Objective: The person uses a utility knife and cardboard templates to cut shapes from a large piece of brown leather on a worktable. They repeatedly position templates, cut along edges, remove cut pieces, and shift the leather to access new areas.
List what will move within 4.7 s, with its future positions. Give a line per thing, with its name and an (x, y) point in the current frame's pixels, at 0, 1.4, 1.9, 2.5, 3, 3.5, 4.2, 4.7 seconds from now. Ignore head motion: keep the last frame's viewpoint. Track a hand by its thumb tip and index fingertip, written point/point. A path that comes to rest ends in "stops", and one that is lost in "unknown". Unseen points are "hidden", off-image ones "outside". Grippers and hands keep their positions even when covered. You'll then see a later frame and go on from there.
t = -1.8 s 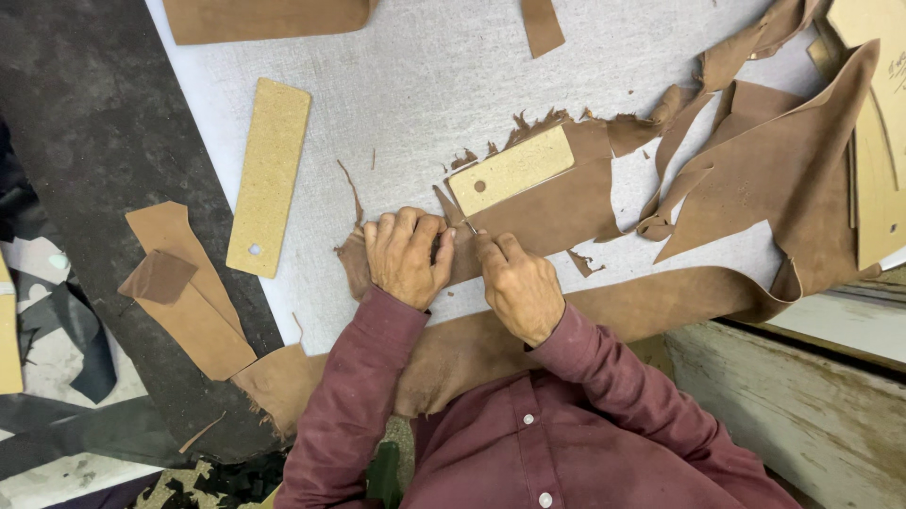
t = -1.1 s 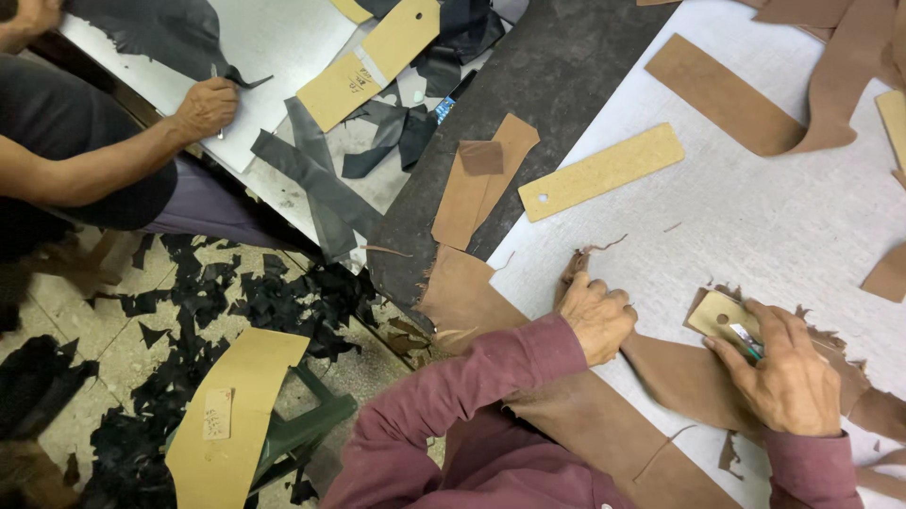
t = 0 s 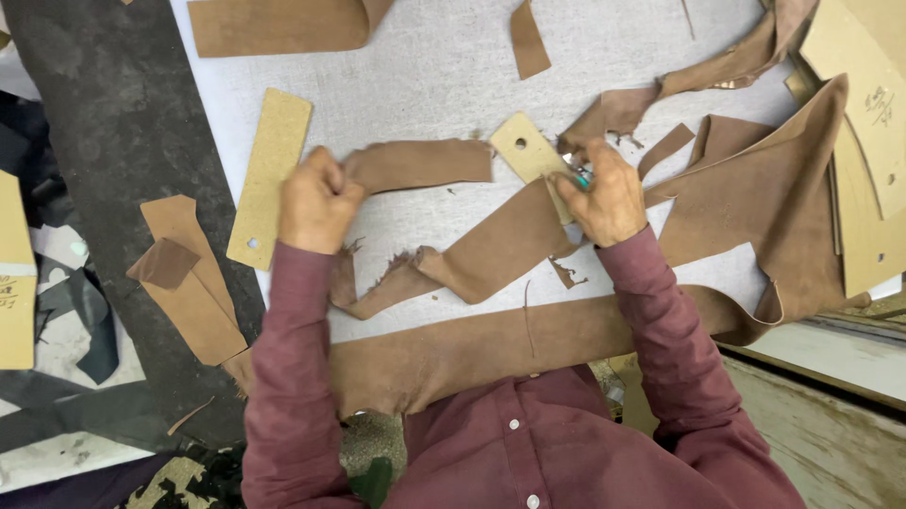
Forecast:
teal utility knife: (578, 173) (569, 224) (559, 214) (563, 252) (607, 278) (534, 255) (555, 362) (579, 359)
large ragged brown leather piece: (524, 238) (512, 246) (481, 253) (488, 238) (463, 243) (452, 259) (469, 243) (536, 245)
short cut brown leather strip: (418, 164) (134, 280) stops
left hand: (355, 184)/(342, 185) (370, 300)/(333, 274) (313, 280)/(286, 270) (485, 294)/(442, 234) (561, 308)/(524, 220) (411, 321)/(341, 265) (303, 323)/(276, 320) (476, 300)/(434, 226)
right hand: (556, 176)/(567, 136) (546, 224)/(563, 200) (525, 215)/(544, 198) (561, 259)/(556, 227) (581, 269)/(582, 239) (511, 267)/(531, 210) (534, 364)/(527, 357) (566, 354)/(567, 338)

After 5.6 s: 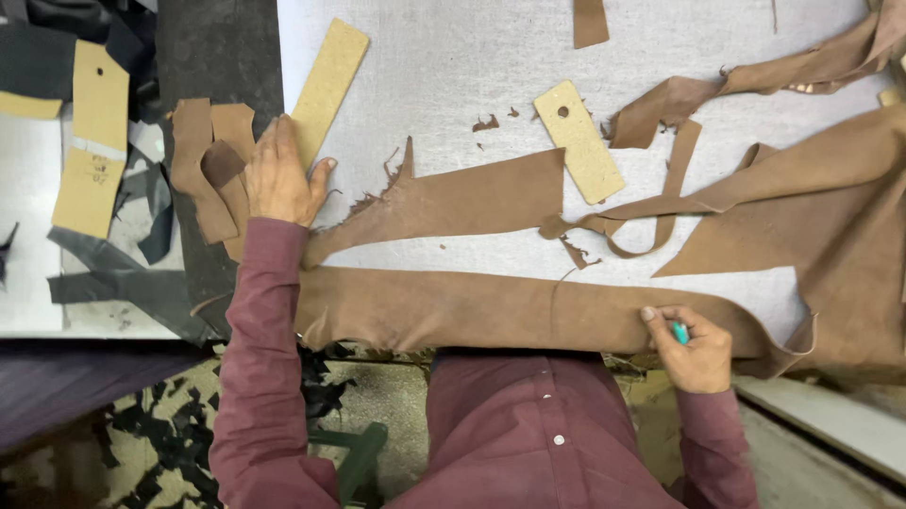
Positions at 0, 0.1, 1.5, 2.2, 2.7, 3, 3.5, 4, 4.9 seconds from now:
teal utility knife: (678, 331) (688, 333) (560, 217) (564, 211) (639, 202) (610, 197) (571, 162) (550, 187) (557, 157)
long cardboard template with hole: (321, 99) (324, 96) (482, 189) (489, 186) (486, 188) (485, 186) (478, 181) (468, 178) (468, 178)
left hand: (337, 157)/(290, 108) (329, 152)/(290, 105) (431, 224)/(424, 192) (432, 227)/(423, 192) (426, 230)/(421, 193) (448, 234)/(436, 193) (553, 281)/(540, 189) (542, 294)/(503, 207) (533, 298)/(499, 211)
right hand: (648, 313)/(651, 314) (656, 313)/(657, 316) (557, 226)/(561, 188) (564, 214)/(571, 182) (626, 203)/(641, 179) (605, 201)/(615, 180) (569, 197)/(576, 166) (557, 199)/(552, 180) (580, 166)/(567, 154)

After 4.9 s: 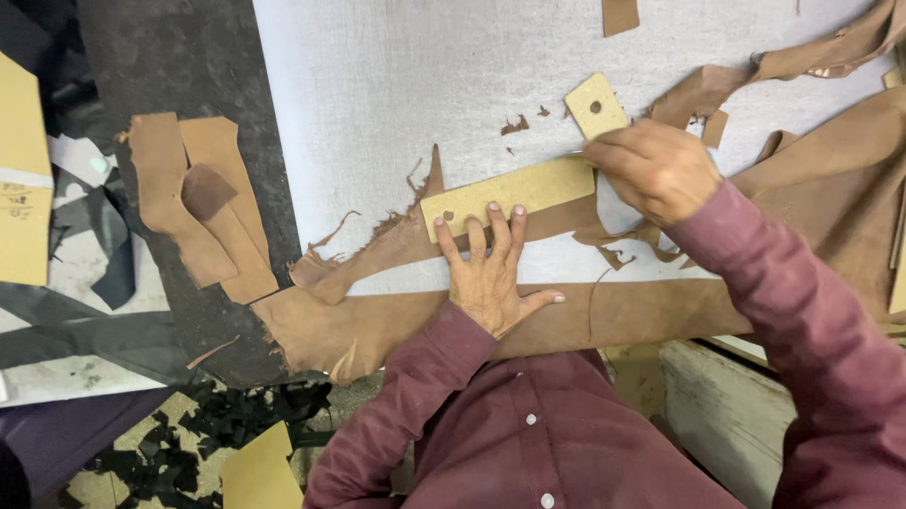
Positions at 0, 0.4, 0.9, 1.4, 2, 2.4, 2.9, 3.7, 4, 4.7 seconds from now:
teal utility knife: (580, 153) (466, 261) (507, 247) (548, 232) (723, 170) (670, 236) (586, 151) (571, 130) (508, 144) (274, 197)
long cardboard template with hole: (508, 197) (508, 197) (508, 197) (508, 197) (550, 191) (540, 206) (513, 212) (522, 188) (520, 187) (455, 225)
long cut brown leather strip: hidden hidden hidden hidden hidden (505, 174) (503, 173) (507, 149) (760, 78) (239, 194)
left hand: (557, 295)/(515, 210) (494, 187)/(533, 176) (485, 199)/(556, 179) (500, 198)/(554, 178) (477, 195)/(539, 183) (506, 251)/(533, 223) (535, 262)/(523, 205) (546, 258)/(525, 203) (552, 261)/(529, 200) (254, 224)/(246, 197)
right hand: (605, 162)/(592, 150) (471, 278)/(474, 251) (446, 276)/(442, 246) (472, 258)/(459, 242) (628, 194)/(623, 188) (640, 224)/(657, 202) (549, 167)/(567, 149) (594, 112)/(578, 90) (741, 40)/(734, 2) (258, 188)/(228, 138)

